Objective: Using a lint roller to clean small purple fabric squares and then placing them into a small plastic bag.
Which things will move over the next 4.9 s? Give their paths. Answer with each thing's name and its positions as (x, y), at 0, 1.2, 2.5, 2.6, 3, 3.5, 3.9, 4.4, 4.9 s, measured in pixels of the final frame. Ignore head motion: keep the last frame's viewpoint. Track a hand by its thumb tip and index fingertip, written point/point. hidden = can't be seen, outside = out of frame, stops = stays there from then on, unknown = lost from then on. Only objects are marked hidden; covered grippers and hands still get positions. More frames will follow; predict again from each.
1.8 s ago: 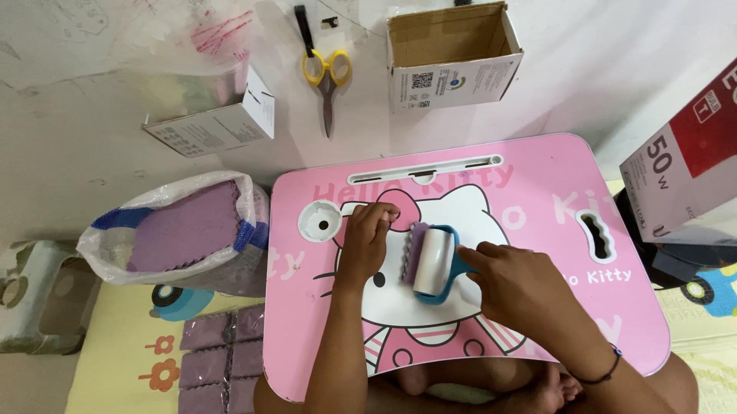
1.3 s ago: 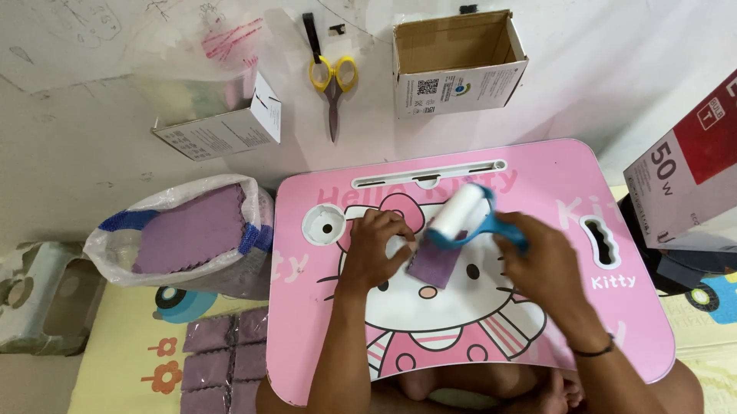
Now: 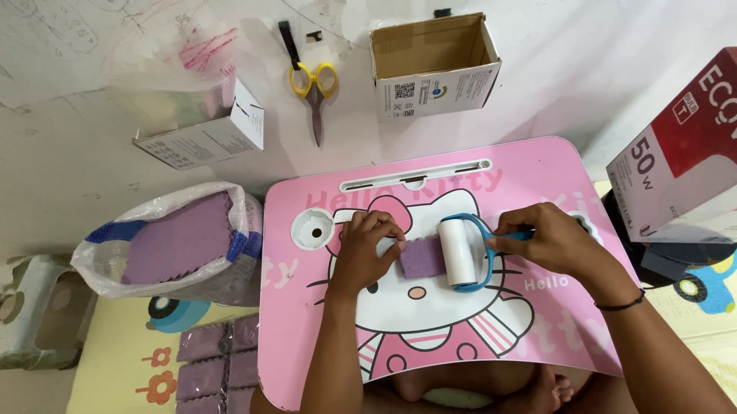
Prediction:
blue lint roller: (470, 251) (454, 258) (435, 255) (418, 261) (439, 259) (449, 258) (421, 269) (480, 246) (488, 219)
folded purple fabric square: (424, 258) (423, 259) (411, 281) (425, 276) (407, 277) (417, 269) (429, 269) (426, 267) (421, 265)
left hand: (400, 247)/(403, 242) (395, 234)/(393, 253) (393, 247)/(402, 226) (388, 242)/(401, 225) (402, 252)/(405, 240) (402, 245)/(401, 241) (391, 229)/(401, 233) (407, 246)/(404, 239) (402, 237)/(396, 239)
right hand: (494, 245)/(501, 251) (478, 253)/(484, 253) (459, 257)/(463, 251) (443, 257)/(445, 257) (467, 257)/(470, 258) (481, 258)/(485, 258) (448, 265)/(448, 265) (509, 244)/(517, 246) (522, 206)/(532, 230)

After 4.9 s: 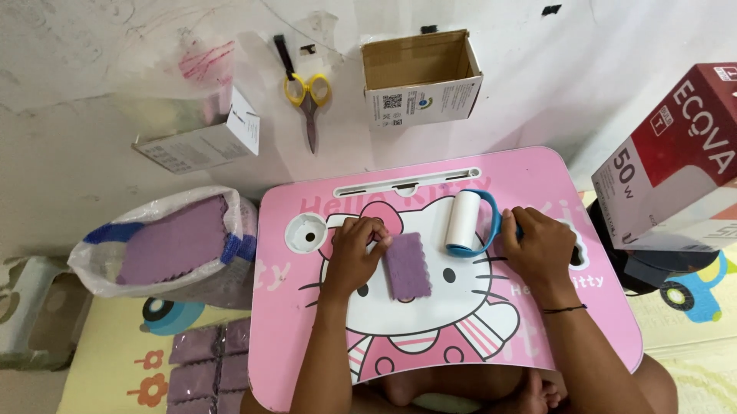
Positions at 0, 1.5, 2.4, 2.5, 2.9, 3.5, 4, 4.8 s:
blue lint roller: (474, 224) (473, 223) (448, 261) (444, 262) (437, 263) (401, 268) (468, 258) (420, 251)
left hand: (391, 240)/(386, 242) (406, 260)/(399, 257) (387, 265)/(389, 239) (386, 265)/(388, 241) (377, 233)/(379, 223) (365, 226)/(372, 227) (389, 280)/(397, 256) (380, 231)/(387, 210)
right hand: (506, 211)/(517, 235) (501, 216)/(508, 237) (472, 246)/(484, 260) (466, 248)/(480, 264) (455, 246)/(470, 260) (417, 251)/(431, 265) (489, 248)/(514, 264) (441, 240)/(457, 258)

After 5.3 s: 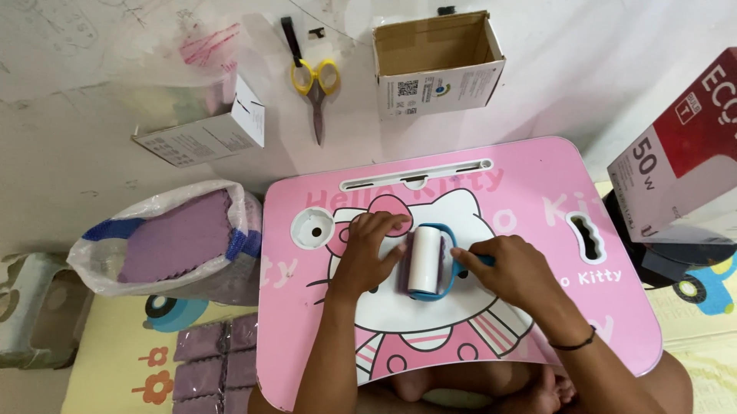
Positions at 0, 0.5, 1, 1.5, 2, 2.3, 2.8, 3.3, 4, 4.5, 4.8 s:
blue lint roller: (436, 261) (445, 267) (436, 270) (472, 273) (508, 143) outside (417, 17) (441, 48) stops
folded purple fabric square: (409, 262) (413, 264) (408, 264) (417, 262) (419, 255) (419, 252) (415, 245) (412, 252) (415, 242) (425, 248) (427, 250)
left hand: (402, 246)/(411, 220) (407, 247)/(415, 227) (406, 245)/(410, 231) (403, 245)/(408, 231) (409, 239)/(401, 233) (408, 238)/(396, 234) (406, 232)/(394, 235) (403, 236)/(391, 239) (403, 242)/(397, 223) (402, 240)/(402, 209) (397, 238)/(405, 217)
right hand: (460, 253)/(471, 272) (473, 259)/(482, 275) (463, 262)/(472, 280) (501, 271)/(506, 293) (546, 198)/(551, 153) (572, 0)/outside (477, 21)/(477, 43) (431, 178)/(417, 172) (430, 237)/(426, 208) (424, 237)/(410, 234) (445, 249)/(422, 240)

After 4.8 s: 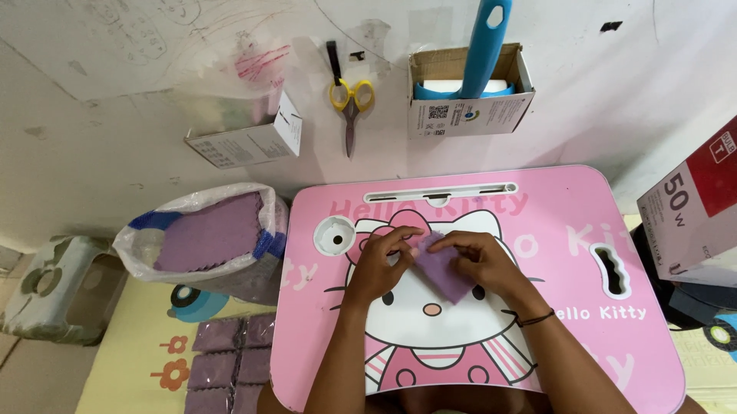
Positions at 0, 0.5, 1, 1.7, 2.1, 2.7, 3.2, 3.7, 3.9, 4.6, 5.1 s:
folded purple fabric square: (443, 267) (454, 266) (456, 259) (463, 249) (464, 250) (455, 251) (464, 251) (457, 255) (457, 256) (488, 214) (485, 214)
small clear plastic bag: hidden hidden hidden hidden hidden (282, 129) (448, 244) (432, 241) (435, 243) (433, 234) (431, 257)
left hand: (415, 251)/(424, 232) (415, 251)/(424, 242) (405, 233)/(411, 223) (247, 110)/(242, 96) (235, 100)/(237, 96) (284, 159)/(285, 157) (449, 263)/(460, 264) (411, 219)/(416, 236) (415, 234)/(420, 237) (411, 239)/(408, 233) (420, 249)/(418, 242)
right hand: (462, 267)/(439, 256) (470, 264)/(444, 253) (466, 253)/(443, 243) (475, 245)/(452, 236) (476, 246)/(452, 235) (469, 244)/(449, 243) (484, 233)/(454, 248) (455, 253)/(456, 255) (454, 255)/(456, 256) (488, 218)/(485, 206) (478, 218)/(483, 210)

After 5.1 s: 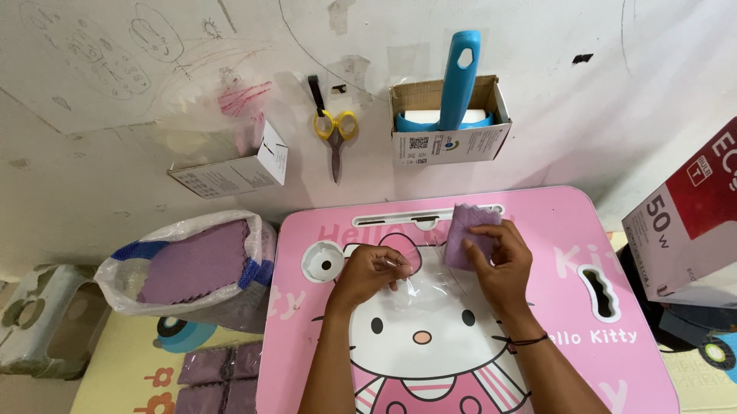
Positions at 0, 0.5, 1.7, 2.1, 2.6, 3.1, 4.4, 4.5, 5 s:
folded purple fabric square: (471, 237) (447, 256) (444, 291) (439, 294) (441, 277) (437, 260) (424, 261) stops
small clear plastic bag: (420, 279) (414, 293) (417, 291) (418, 290) (417, 271) (422, 253) (436, 262) (432, 255) (426, 244)
left hand: (409, 272)/(407, 264) (403, 260)/(407, 265) (411, 259)/(422, 259) (413, 260)/(423, 259) (405, 258)/(399, 221) (407, 258)/(391, 217) (419, 258)/(417, 227) (413, 255)/(416, 238) (407, 253)/(406, 239)
right hand: (465, 241)/(469, 232) (442, 260)/(468, 216) (439, 272)/(450, 275) (432, 279)/(434, 242) (440, 254)/(448, 255) (443, 263)/(451, 217) (432, 268)/(446, 254) (459, 249)/(455, 238) (457, 248)/(449, 245)

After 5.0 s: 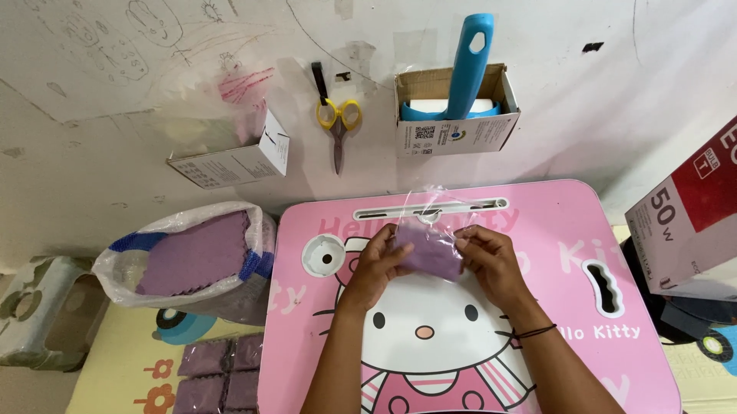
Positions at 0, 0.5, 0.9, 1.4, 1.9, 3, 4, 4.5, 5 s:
folded purple fabric square: (428, 251) (426, 257) (429, 257) (429, 247) (444, 236) (433, 251) (337, 292) (234, 339) (260, 336)
small clear plastic bag: (428, 236) (426, 253) (429, 255) (429, 246) (444, 236) (433, 251) (337, 292) (234, 339) (260, 336)
left hand: (410, 245)/(408, 231) (398, 240)/(405, 233) (390, 237)/(398, 235) (399, 238)/(400, 222) (419, 247)/(429, 239) (413, 244)/(406, 235) (313, 299)/(316, 270) (210, 345)/(212, 323) (236, 356)/(240, 327)
right hand: (461, 241)/(452, 238) (457, 235)/(447, 238) (463, 245)/(452, 242) (459, 250)/(453, 239) (481, 230)/(465, 207) (447, 250)/(458, 222) (456, 234)/(450, 231) (467, 223)/(458, 222) (477, 211)/(470, 216)

